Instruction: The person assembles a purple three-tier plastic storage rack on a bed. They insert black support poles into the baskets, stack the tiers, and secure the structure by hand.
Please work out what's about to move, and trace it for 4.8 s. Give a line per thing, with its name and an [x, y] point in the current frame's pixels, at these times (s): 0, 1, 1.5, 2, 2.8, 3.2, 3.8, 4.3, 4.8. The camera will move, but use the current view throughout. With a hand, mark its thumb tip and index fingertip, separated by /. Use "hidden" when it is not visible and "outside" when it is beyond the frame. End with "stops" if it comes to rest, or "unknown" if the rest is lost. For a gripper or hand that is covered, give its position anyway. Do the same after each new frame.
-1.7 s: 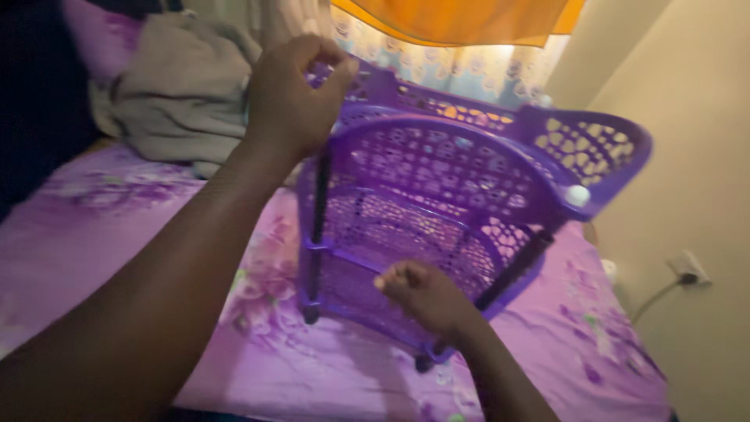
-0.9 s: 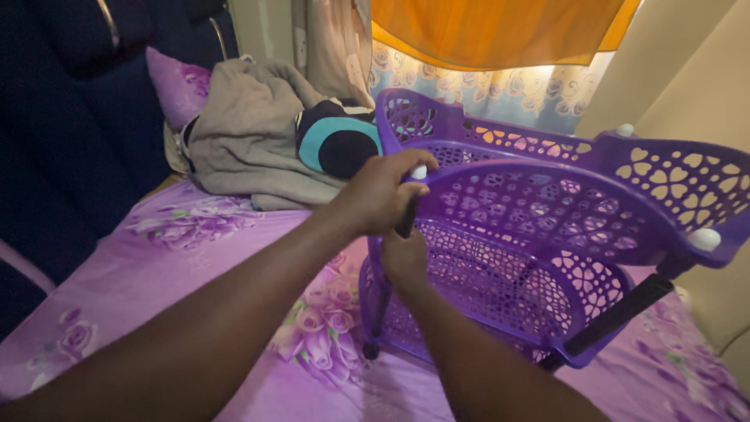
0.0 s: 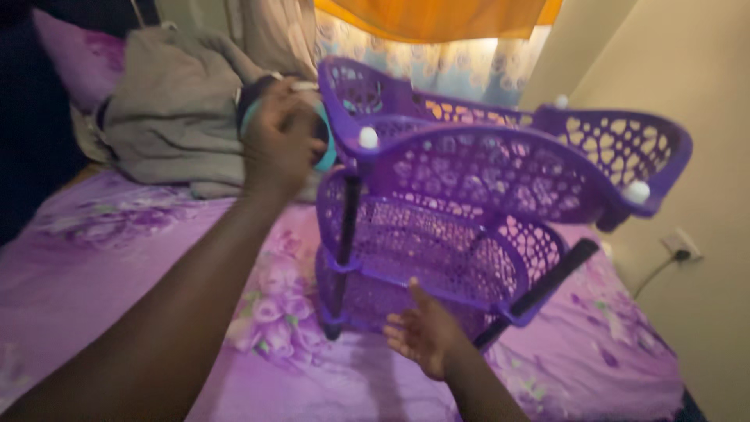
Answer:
purple tiered rack with black poles: [434, 264] [429, 292] [433, 316] [406, 312] [401, 287] [411, 297] [492, 354] stops
purple basket with white corner caps: [492, 152] [472, 134] [475, 173] [475, 171] [495, 145] [542, 119] [484, 58] [468, 118] [424, 153]
left hand: [313, 108]/[307, 93] [365, 179]/[365, 185] [360, 225]/[362, 232] [369, 228]/[362, 226] [380, 239]/[365, 241] [388, 253]/[371, 245] [236, 35]/[332, 63] [219, 17]/[320, 89] [288, 149]/[318, 122]
right hand: [413, 283]/[404, 308] [492, 262]/[483, 264] [600, 146]/[598, 137] [339, 220]/[339, 139] [446, 100]/[427, 66] [537, 41]/[543, 21] [718, 42]/[745, 38] [700, 94]/[721, 84] [553, 98]/[544, 93]

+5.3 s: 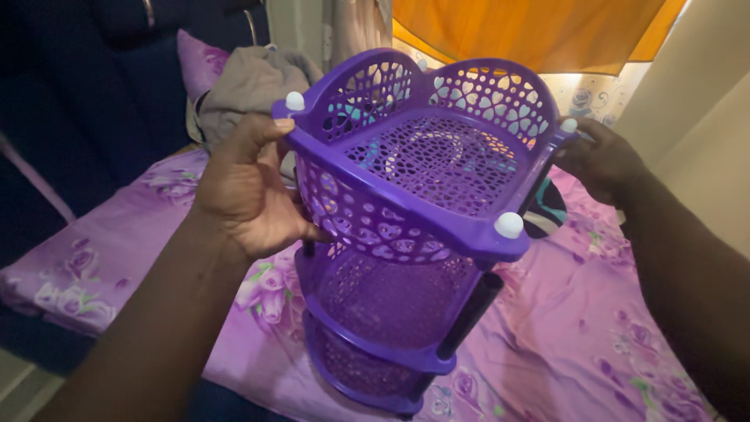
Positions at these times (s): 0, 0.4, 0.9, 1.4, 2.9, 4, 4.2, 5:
purple tiered rack with black poles: [387, 319] [387, 319] [387, 319] [383, 316] [399, 303] [407, 301] [362, 274] [362, 274]
purple basket with white corner caps: [422, 158] [419, 165] [420, 172] [420, 169] [426, 167] [444, 171] [433, 149] [428, 160]
left hand: [283, 123]/[319, 104] [289, 128]/[319, 125] [293, 146]/[334, 145] [303, 130]/[338, 137] [301, 144]/[334, 140] [389, 172]/[373, 131] [480, 236]/[473, 193] [497, 271]/[499, 265]
right hand: [558, 157]/[556, 130] [549, 165]/[548, 141] [550, 179]/[584, 149] [508, 283]/[494, 259] [473, 282]/[496, 216] [469, 298]/[488, 226] [548, 210]/[536, 220] [521, 175]/[551, 137]

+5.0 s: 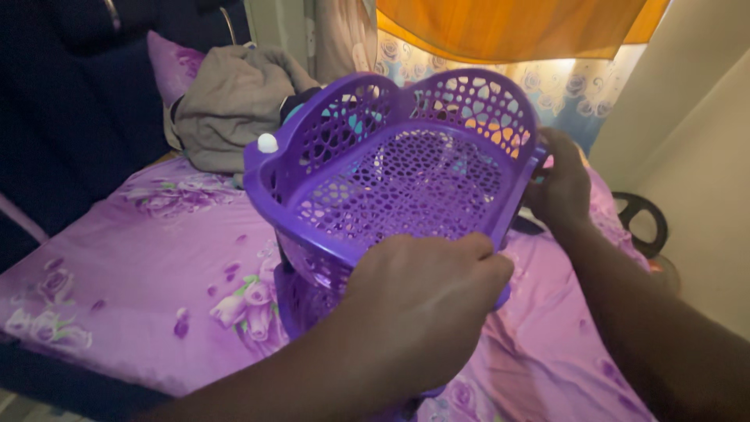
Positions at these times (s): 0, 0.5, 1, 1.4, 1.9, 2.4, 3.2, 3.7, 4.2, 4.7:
purple tiered rack with black poles: [322, 305] [322, 305] [322, 305] [352, 343] [404, 328] [427, 302] [409, 302] [417, 303] [425, 308] [431, 290]
purple basket with white corner caps: [398, 176] [395, 187] [388, 206] [422, 203] [475, 179] [492, 165] [493, 179] [506, 191] [508, 180] [529, 190]
left hand: [478, 302]/[481, 293] [474, 331]/[486, 307] [282, 127]/[272, 99] [305, 201]/[312, 183] [355, 237]/[359, 210] [435, 258]/[434, 243] [499, 297]/[492, 276] [494, 311]/[491, 293] [391, 177]/[395, 171] [403, 142]/[405, 133]
right hand: [508, 177]/[539, 135] [512, 184]/[544, 144] [535, 362]/[525, 357] [410, 384]/[404, 393] [491, 357]/[482, 347] [543, 307]/[531, 311] [490, 237]/[504, 237] [489, 273]/[503, 270] [501, 250]/[520, 248] [412, 141]/[432, 119]

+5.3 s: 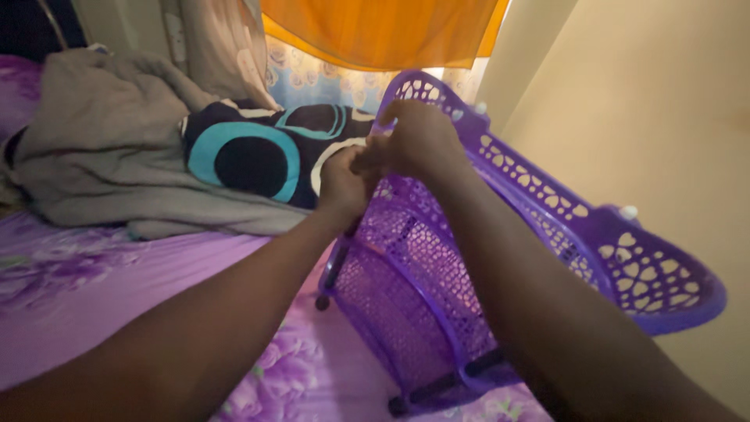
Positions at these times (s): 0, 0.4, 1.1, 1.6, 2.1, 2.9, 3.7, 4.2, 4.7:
purple tiered rack with black poles: [416, 299] [406, 303] [398, 308] [399, 315] [426, 322] [426, 322] [445, 298] [437, 276] [381, 286]
purple basket with white corner caps: [527, 205] [509, 192] [505, 216] [505, 214] [485, 218] [485, 218] [485, 159] [475, 155] [407, 144]
left hand: [379, 166]/[381, 157] [376, 178]/[372, 171] [359, 218]/[355, 211] [344, 212]/[351, 211] [324, 172]/[315, 162] [498, 338]/[471, 348] [408, 215]/[414, 215] [422, 296]/[424, 299] [323, 277]/[333, 285]
right hand: [366, 142]/[382, 127] [368, 150]/[377, 141] [344, 190]/[356, 187] [342, 184]/[352, 185] [546, 161]/[545, 155] [563, 300]/[568, 311] [480, 302]/[471, 299] [456, 310]/[447, 302] [519, 303]/[496, 306]

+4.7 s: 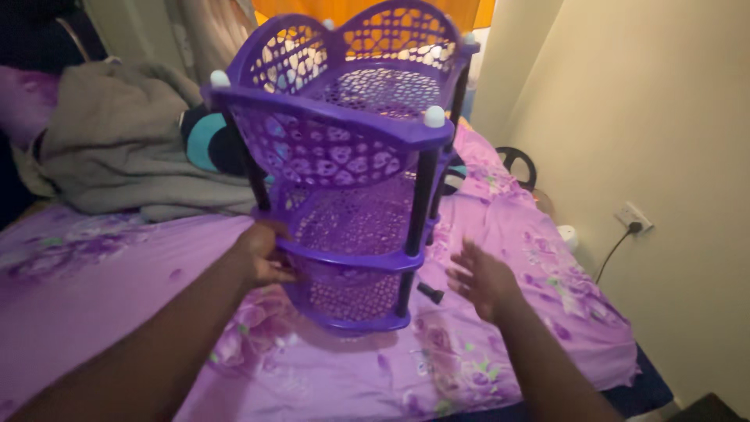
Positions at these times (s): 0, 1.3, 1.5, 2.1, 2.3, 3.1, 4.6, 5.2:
purple tiered rack with black poles: [352, 240] [369, 237] [371, 243] [328, 223] [322, 219] [297, 202] [324, 196] [327, 198]
purple basket with white corner caps: [349, 96] [272, 98] [287, 99] [212, 145] [201, 150] [199, 180] [217, 192] [276, 282]
short black plastic foot: [430, 293] [430, 293] [430, 293] [430, 293] [430, 293] [430, 293] [429, 274] [446, 182]
short black plastic foot: hidden [477, 265] [483, 281] [441, 211] [431, 185] [374, 116] hidden hidden
left hand: [287, 225]/[300, 235] [332, 246]/[328, 228] [325, 240]/[325, 234] [275, 246]/[270, 215] [269, 236]/[259, 213] [257, 221]/[244, 213] [271, 215]/[261, 217] [273, 235]/[287, 249]
right hand: [471, 242]/[458, 251] [342, 206]/[357, 210] [343, 212]/[358, 213] [447, 286]/[439, 292] [410, 287]/[405, 292] [421, 294]/[423, 295] [438, 246]/[417, 262] [423, 160]/[424, 170]

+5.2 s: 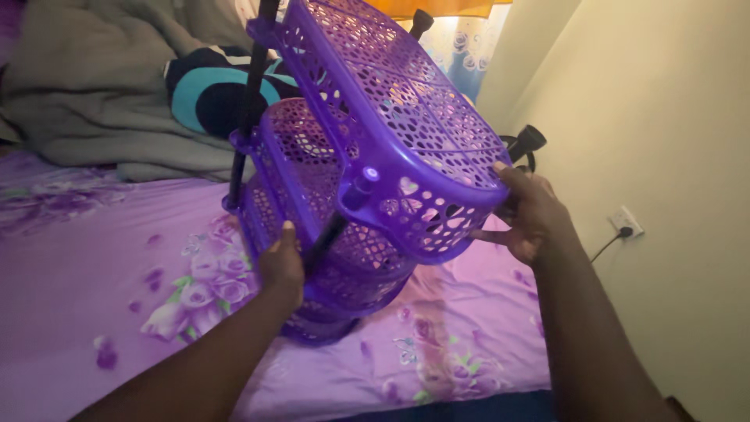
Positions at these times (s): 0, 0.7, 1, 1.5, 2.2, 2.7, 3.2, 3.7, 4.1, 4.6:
purple tiered rack with black poles: [357, 188] [311, 183] [333, 188] [361, 176] [357, 178] [351, 180] [350, 174] [343, 188] [361, 193] [373, 182]
purple basket with white corner caps: [299, 287] [306, 324] [319, 337] [320, 318] [306, 289] [300, 284] [338, 325] [313, 292] [321, 309] [323, 290]
short black plastic foot: [516, 193] [489, 145] [475, 122] [427, 127] [435, 130] [426, 141] [485, 79] [371, 51] [258, 92] [259, 70]
short black plastic foot: hidden [173, 18] [195, 27] outside outside [287, 0] [204, 14] [198, 67] [212, 74] [226, 68]
left hand: [291, 222]/[304, 238] [229, 186]/[235, 187] [265, 164]/[294, 161] [349, 144]/[369, 153] [373, 146]/[394, 152] [377, 148]/[402, 156] [327, 137]/[358, 150] [386, 200]/[410, 212] [204, 132]/[218, 146] [231, 111]/[249, 122]
right hand: [497, 165]/[491, 176] [411, 136]/[436, 142] [453, 118]/[480, 106] [431, 130]/[462, 94] [444, 136]/[452, 82] [432, 149]/[434, 89] [510, 77]/[523, 48] [355, 74]/[361, 47] [220, 53]/[240, 31] [208, 91]/[221, 28]

